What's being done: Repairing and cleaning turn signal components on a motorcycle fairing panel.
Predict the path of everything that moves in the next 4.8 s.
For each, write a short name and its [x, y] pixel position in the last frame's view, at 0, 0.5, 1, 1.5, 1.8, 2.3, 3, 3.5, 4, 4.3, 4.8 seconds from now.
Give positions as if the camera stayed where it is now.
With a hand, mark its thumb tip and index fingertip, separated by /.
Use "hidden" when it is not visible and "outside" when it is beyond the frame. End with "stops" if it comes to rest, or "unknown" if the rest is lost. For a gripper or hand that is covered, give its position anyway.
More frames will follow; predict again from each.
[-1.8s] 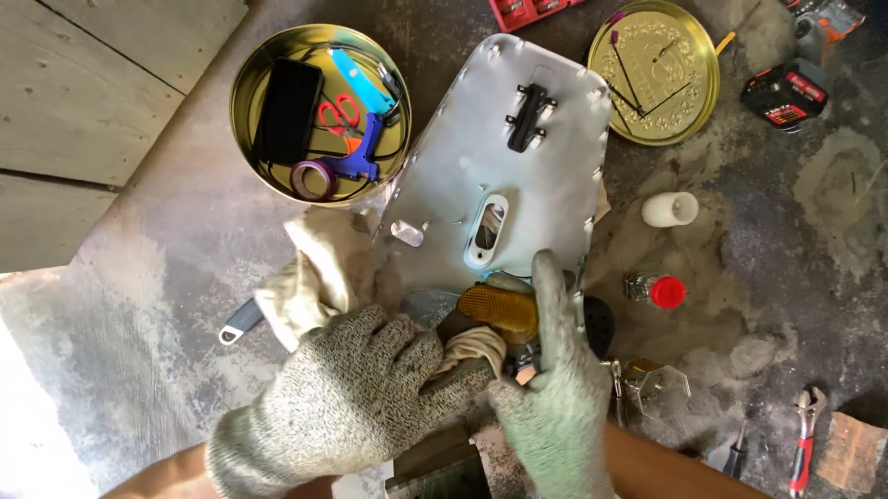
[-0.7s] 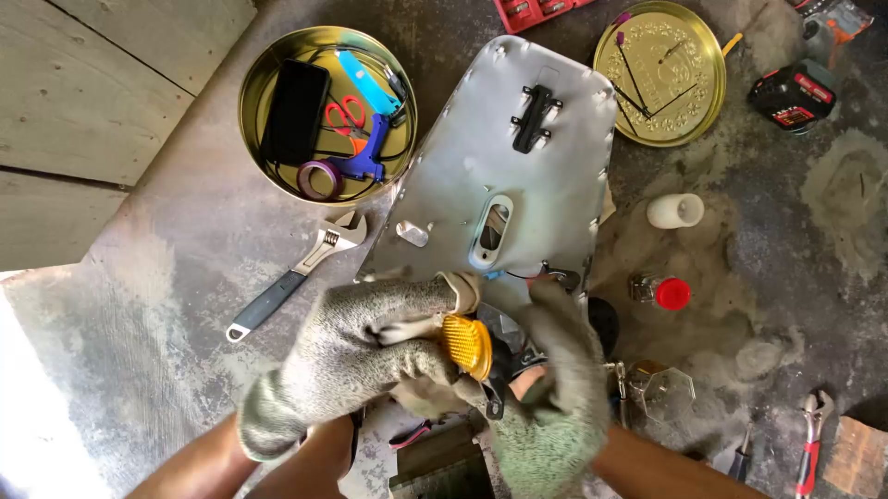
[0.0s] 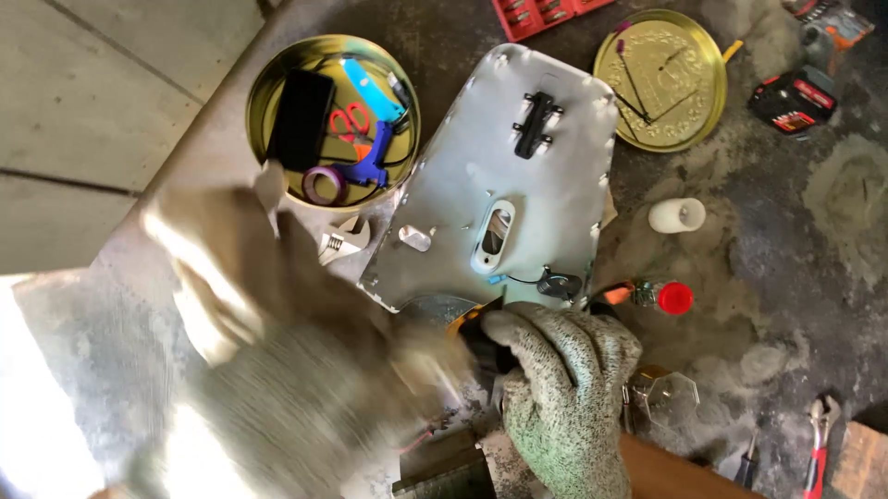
amber turn signal with black housing and orange connector: [481, 337] [501, 377] [503, 305] [513, 311] [494, 309] [482, 285] [479, 271] [505, 289] [531, 325] [523, 315] [524, 314]
off-white cleaning rag: [229, 263] [412, 389] [304, 272] [329, 279] [330, 285] [377, 321] [289, 289] [378, 318] [309, 291] [407, 381] [317, 332]
left hand: [380, 334]/[375, 285] [445, 417]/[452, 368] [421, 394]/[460, 348] [454, 366]/[461, 313] [447, 364]/[451, 312] [449, 375]/[456, 340] [412, 364]/[452, 304] [465, 393]/[474, 331] [422, 365]/[442, 324] [398, 381]/[402, 328] [257, 339]/[281, 316]
right hand: [507, 368]/[508, 322] [519, 355]/[493, 326] [544, 350]/[492, 301] [496, 357]/[489, 309] [487, 353]/[542, 309] [466, 385]/[500, 316] [479, 357]/[497, 292] [519, 329]/[499, 296] [549, 347]/[528, 315] [551, 364]/[569, 308] [557, 356]/[569, 307]

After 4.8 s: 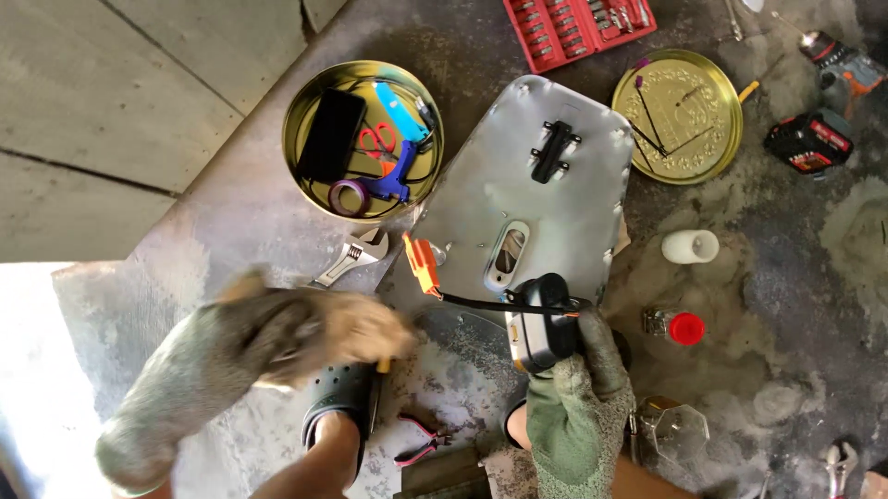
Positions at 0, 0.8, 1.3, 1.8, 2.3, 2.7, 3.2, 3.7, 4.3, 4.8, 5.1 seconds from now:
amber turn signal with black housing and orange connector: [541, 323] [505, 332] [516, 308] [458, 302] [452, 385] [436, 359] [453, 306] [462, 239] [453, 226] stops
off-white cleaning rag: [340, 330] [317, 343] stops
left hand: [283, 333]/[306, 313] [428, 331]/[436, 309] [427, 370]/[439, 344] [438, 399]/[463, 350] [457, 450]/[502, 376] [366, 304]/[490, 357] [428, 258]/[484, 303] [449, 252]/[456, 208] [442, 233]/[456, 211] [441, 230]/[449, 218] [435, 225]/[442, 217]
right hand: [572, 366]/[586, 319] [527, 380]/[542, 328] [520, 347]/[541, 310] [452, 404]/[469, 348] [455, 430]/[467, 394] [544, 258]/[556, 239] [549, 273]/[593, 229] [495, 263]/[505, 220] [462, 242]/[469, 212] [488, 239]/[489, 216] [490, 239]/[491, 217]

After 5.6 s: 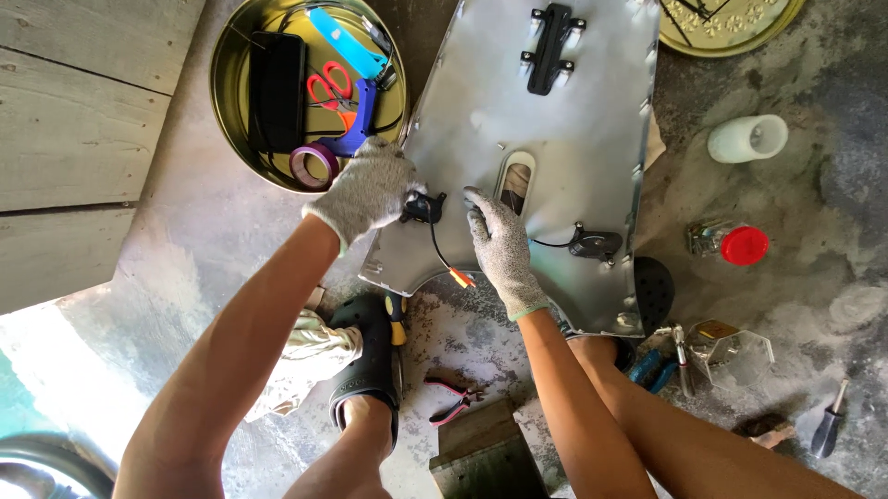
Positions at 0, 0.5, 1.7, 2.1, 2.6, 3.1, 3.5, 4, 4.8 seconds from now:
amber turn signal with black housing and orange connector: [420, 208] [426, 207] [430, 189] [423, 198] [429, 203] [439, 208] [438, 207] [420, 190] [420, 190]
left hand: [403, 196]/[415, 198] [407, 212]/[412, 192] [420, 212]/[422, 172] [411, 205]/[410, 184] [414, 208]/[416, 185] [427, 203]/[438, 196] [430, 211]/[440, 195] [400, 173]/[385, 172] [394, 295]/[383, 290]
right hand: [469, 213]/[468, 189] [471, 212]/[468, 191] [427, 258]/[410, 262] [435, 258]/[431, 258] [446, 261]/[438, 259] [450, 261]/[443, 258] [452, 261]/[446, 259] [454, 257]/[446, 252] [449, 256]/[436, 256]

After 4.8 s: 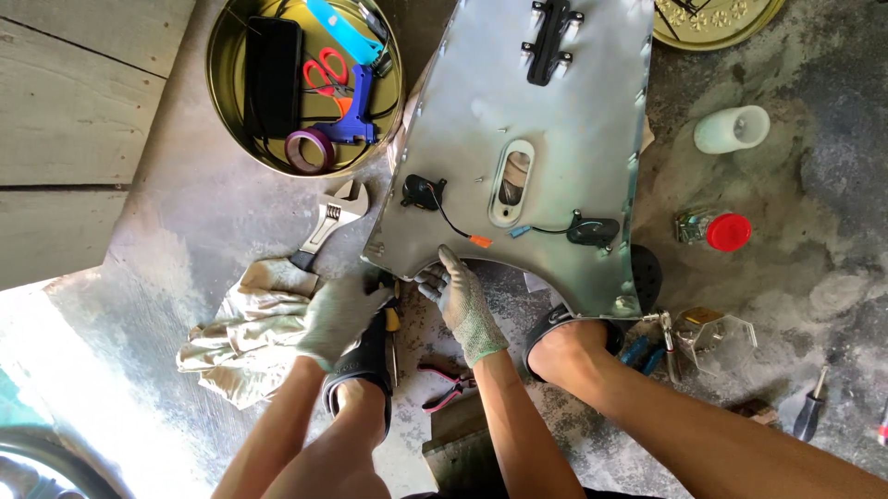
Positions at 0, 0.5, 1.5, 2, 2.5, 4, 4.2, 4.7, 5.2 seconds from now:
amber turn signal with black housing and orange connector: [422, 193] [422, 193] [422, 193] [422, 193] [422, 193] [422, 193] [422, 193] [422, 193] [415, 168]
silver motorcycle fairing panel: [527, 122] [519, 116] [411, 77] stops
black and yellow screwdriver: [391, 317] [389, 323] [219, 318] [192, 330] [150, 348] [228, 293] [148, 259] [157, 154] [334, 34]
small silver screw: [480, 179] [480, 179] [400, 170] [356, 166] [333, 167] [363, 208] [381, 217] hidden hidden
left hand: [391, 289]/[379, 285] [397, 294]/[373, 292] [146, 298]/[192, 284] unknown
right hand: [445, 250]/[432, 250] [438, 256]/[424, 265] [470, 190]/[473, 173] [360, 177]/[350, 176] [347, 173]/[320, 161] [366, 220]/[361, 205] [377, 224]/[370, 217] [375, 213]/[369, 172] [396, 174]/[378, 169]

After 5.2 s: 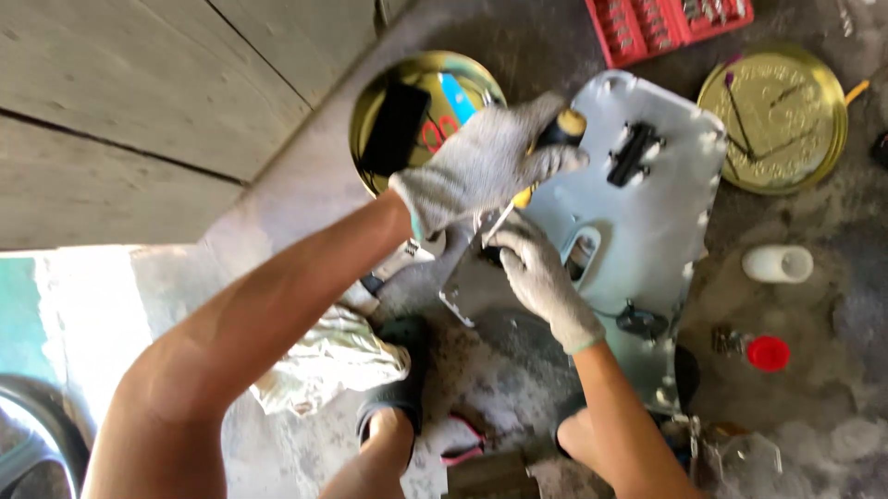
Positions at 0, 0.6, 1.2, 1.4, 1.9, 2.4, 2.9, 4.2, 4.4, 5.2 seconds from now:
black and yellow screwdriver: [545, 159] [536, 176] [534, 177] [532, 179] [526, 182] [506, 209] stops
left hand: [584, 160]/[568, 121] [569, 178]/[557, 148] [565, 182]/[554, 154] [561, 183]/[550, 155] [550, 182]/[540, 163] [559, 165]/[540, 142] [569, 175]/[543, 160] [544, 180]/[548, 167] [540, 175]/[548, 167] [556, 176]/[547, 158]
right hand: [504, 252]/[491, 245] [497, 253]/[488, 247] [493, 252]/[488, 246] [494, 250]/[494, 239] [487, 227]/[485, 212] [486, 230]/[488, 221] [495, 227]/[495, 214] [495, 241]/[499, 236] [491, 230]/[489, 219] [496, 241]/[503, 231]

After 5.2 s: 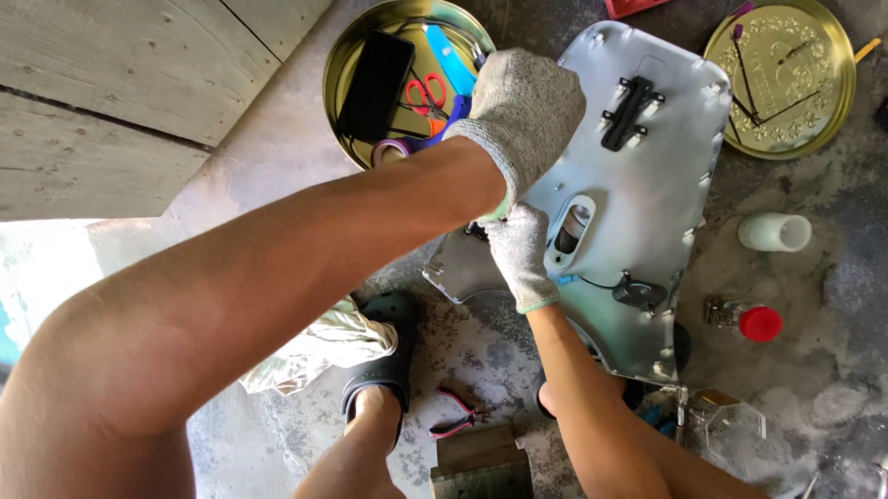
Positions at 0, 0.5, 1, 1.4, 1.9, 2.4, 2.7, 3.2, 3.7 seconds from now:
silver motorcycle fairing panel: [598, 179] [598, 179] [598, 179] [598, 179] [598, 179] [594, 188] [584, 191] stops
black and yellow screwdriver: [496, 189] [494, 193] [486, 195] [492, 189] [505, 167] [489, 181] [502, 166] [446, 151] [349, 307]
left hand: [548, 146]/[539, 126] [562, 170]/[540, 136] [507, 169]/[509, 133] [538, 171]/[502, 144] [525, 163]/[508, 143] [506, 162]/[486, 146] [542, 155]/[513, 150] [451, 131]/[446, 103] [429, 279]/[421, 237]
right hand: [482, 216]/[489, 205] [471, 211]/[470, 200] [464, 213]/[467, 201] [476, 209]/[478, 202] [473, 209]/[474, 192] [468, 214]/[469, 197] [526, 212]/[526, 196] [543, 206]/[557, 196] [691, 222]/[683, 235]

